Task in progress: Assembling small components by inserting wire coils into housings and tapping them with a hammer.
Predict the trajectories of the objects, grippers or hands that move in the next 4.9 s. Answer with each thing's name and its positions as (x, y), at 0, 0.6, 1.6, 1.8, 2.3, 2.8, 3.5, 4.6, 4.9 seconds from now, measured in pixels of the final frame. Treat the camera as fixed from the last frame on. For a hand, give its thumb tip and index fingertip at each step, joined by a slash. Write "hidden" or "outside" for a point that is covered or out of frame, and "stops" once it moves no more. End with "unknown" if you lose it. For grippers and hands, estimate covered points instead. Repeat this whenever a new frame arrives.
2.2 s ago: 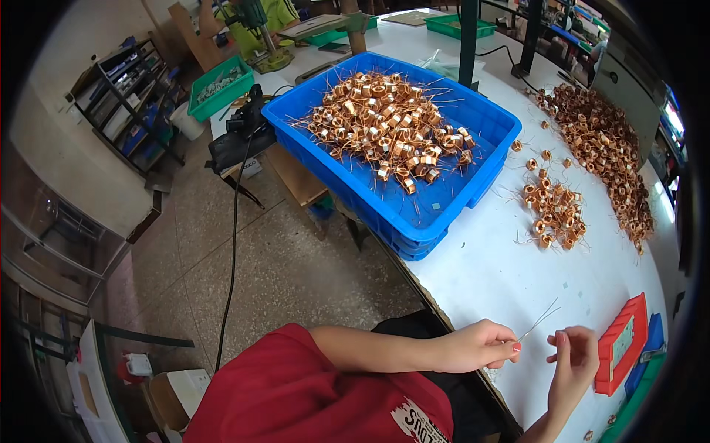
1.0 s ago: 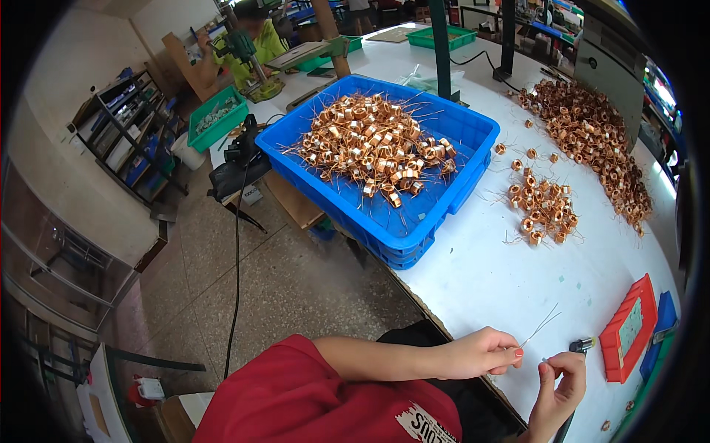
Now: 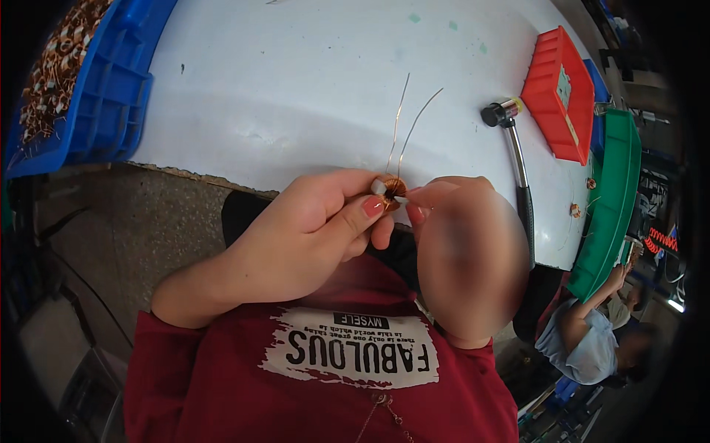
copper wire coil: (387, 192) (388, 191) (384, 199) (385, 196) (366, 173) (364, 150) hidden hidden hidden
small pale green spacer: (402, 200) (392, 198) hidden hidden (366, 178) hidden hidden hidden hidden
left hand: (378, 208)/(401, 219) (382, 210)/(405, 210) (380, 224)/(395, 199) (373, 219)/(389, 195) (374, 193)/(397, 165) (361, 184)/(386, 162) outside outside outside
right hand: (418, 212)/(420, 205) (408, 209)/(403, 200) (456, 198)/(449, 184) (457, 195)/(451, 184) (447, 195)/(445, 184) (453, 195)/(447, 188) (452, 197)/(445, 190) (455, 198)/(449, 193) (441, 197)/(440, 187)

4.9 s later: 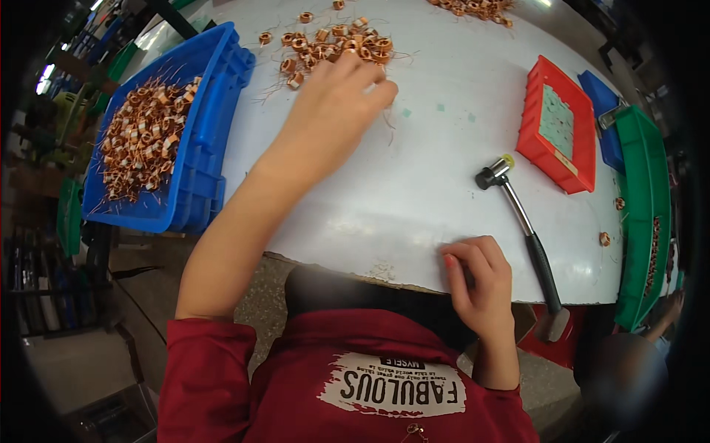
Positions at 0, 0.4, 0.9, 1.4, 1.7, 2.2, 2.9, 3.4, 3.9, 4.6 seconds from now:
copper wire coil: (367, 85) (407, 79) (446, 204) (418, 251) (420, 286) (414, 289) (403, 285) (399, 295) (407, 310) (414, 326)
left hand: (368, 98)/(381, 86) (397, 96)/(397, 81) (448, 215)/(458, 190) (439, 263)/(444, 222) (433, 306)/(453, 271) (404, 301)/(431, 267) (399, 294)/(421, 270) (397, 302)/(420, 283) (403, 330)/(425, 306) (398, 334)/(426, 312)
right hand: (451, 261)/(449, 253) (453, 260)/(449, 252) (460, 265)/(454, 257) (467, 270)/(463, 255) (462, 267)/(451, 251) (453, 303)/(438, 292) (393, 364)/(414, 352) (466, 321)/(442, 303) (440, 296)/(430, 285) (424, 261)/(420, 294)

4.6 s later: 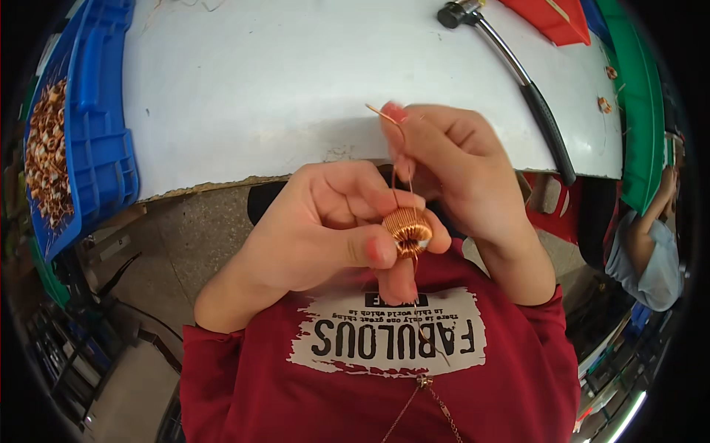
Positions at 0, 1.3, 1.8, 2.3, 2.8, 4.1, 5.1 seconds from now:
copper wire coil: (407, 231) (400, 177) (424, 261) (403, 221) (328, 130) (416, 137) (323, 146)
left hand: (386, 253)/(421, 207) (423, 204)/(424, 140) (426, 273)/(425, 223) (397, 234)/(354, 202) (355, 144)/(346, 89) (417, 145)/(415, 74) (332, 149)/(352, 144)
right hand: (397, 130)/(404, 181) (488, 271)/(478, 241) (419, 162)/(412, 206) (507, 136)/(475, 200) (433, 158)/(403, 141) (434, 103)/(412, 118) outside

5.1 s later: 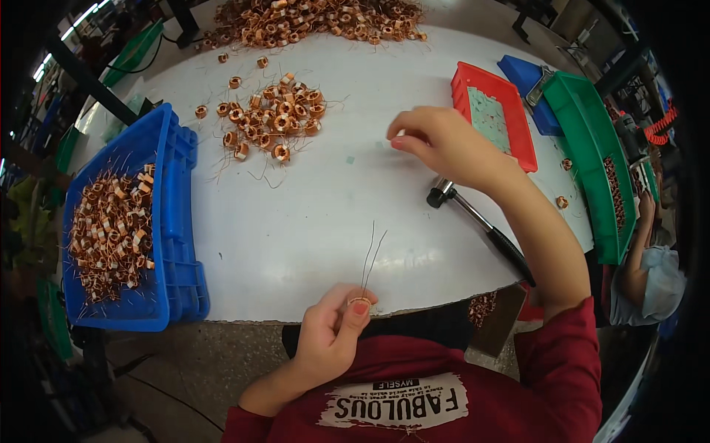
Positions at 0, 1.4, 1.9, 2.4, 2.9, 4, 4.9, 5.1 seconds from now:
copper wire coil: (359, 301) (376, 280) (376, 280) (383, 287) (389, 297) (376, 304) (381, 296) (383, 295)
small mallet with black handle: (486, 227) (486, 227) (486, 227) (486, 227) (486, 227) (490, 298) (505, 268) (512, 267)
small pale green spacer: hidden (374, 284) (373, 284) (387, 294) hidden hidden hidden hidden
left hand: (366, 304)/(376, 299) (373, 294)/(389, 277) (377, 295)/(392, 278) (390, 307)/(391, 286) (393, 311)/(396, 303) (377, 321)/(384, 316) (383, 312)/(393, 310) (384, 313)/(394, 311)
right hand: (410, 141)/(407, 145) (398, 287)/(380, 284) (395, 293)/(375, 288) (470, 267)/(468, 253) (511, 251)/(511, 236) (486, 332)/(496, 309) (512, 299)/(519, 288) (504, 300)/(513, 287)

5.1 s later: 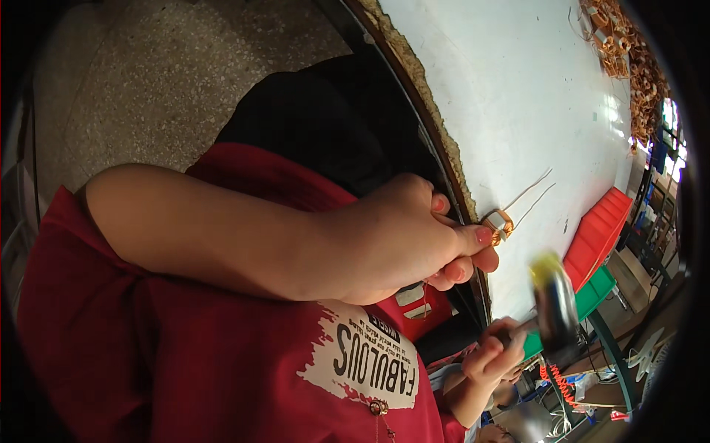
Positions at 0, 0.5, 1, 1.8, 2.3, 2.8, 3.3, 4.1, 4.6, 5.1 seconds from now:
copper wire coil: (498, 226) (499, 225) (499, 221) (502, 227) (474, 261) (551, 318) hidden hidden hidden hidden
small mallet with black handle: (528, 324) (523, 322) (515, 308) (524, 316) (551, 284) (546, 274) (546, 280) stops
left hand: (474, 240)/(478, 248) (479, 241)/(482, 245) (481, 239)/(483, 242) (479, 239)/(482, 250) (464, 277)/(455, 257) (536, 300)/(566, 305) unknown
right hand: (490, 329)/(493, 323) (495, 338)/(495, 327) (503, 334)/(503, 326) (504, 333)/(515, 322) (530, 305)/(532, 305) (533, 289)/(536, 291) (510, 272)/(513, 268) (503, 280)/(513, 278) stops

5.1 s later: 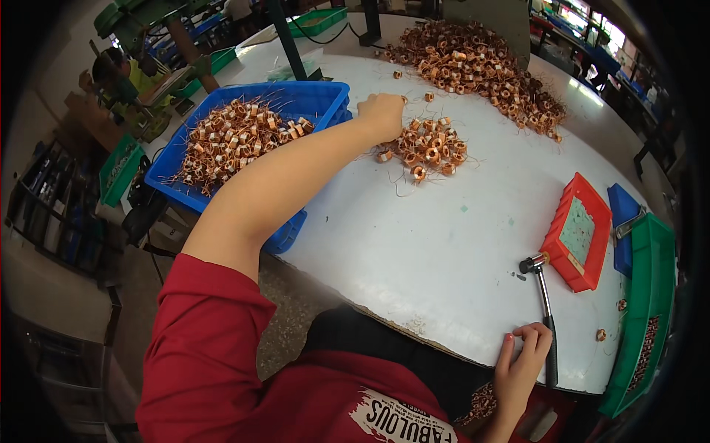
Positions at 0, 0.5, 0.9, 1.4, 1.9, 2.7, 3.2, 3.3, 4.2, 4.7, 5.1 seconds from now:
copper wire coil: hidden hidden hidden (411, 39) (425, 60) (435, 52) (523, 124) (537, 152) (432, 293) (441, 332) (448, 351)
copper wire coil: hidden hidden hidden (411, 67) (424, 93) (443, 82) (524, 170) (524, 188) (442, 158) hidden hidden
left hand: (395, 127)/(393, 117) (391, 127)/(384, 121) (401, 108)/(390, 96) (414, 41)/(381, 18) (431, 60)/(397, 43) (434, 54)/(435, 52) (518, 109)/(522, 116) (536, 133)/(539, 141) (428, 291)/(436, 281) (429, 329)/(456, 318) (442, 355)/(460, 343)
right hand: (514, 342)/(518, 337) (513, 341)/(517, 337) (513, 340)/(517, 336) (510, 341)/(516, 336) (512, 342)/(517, 338) (511, 341)/(513, 340) (532, 230)/(561, 189) (519, 209)/(540, 167) (446, 171)/(451, 156) (468, 309)/(469, 293) (467, 317)/(461, 303)

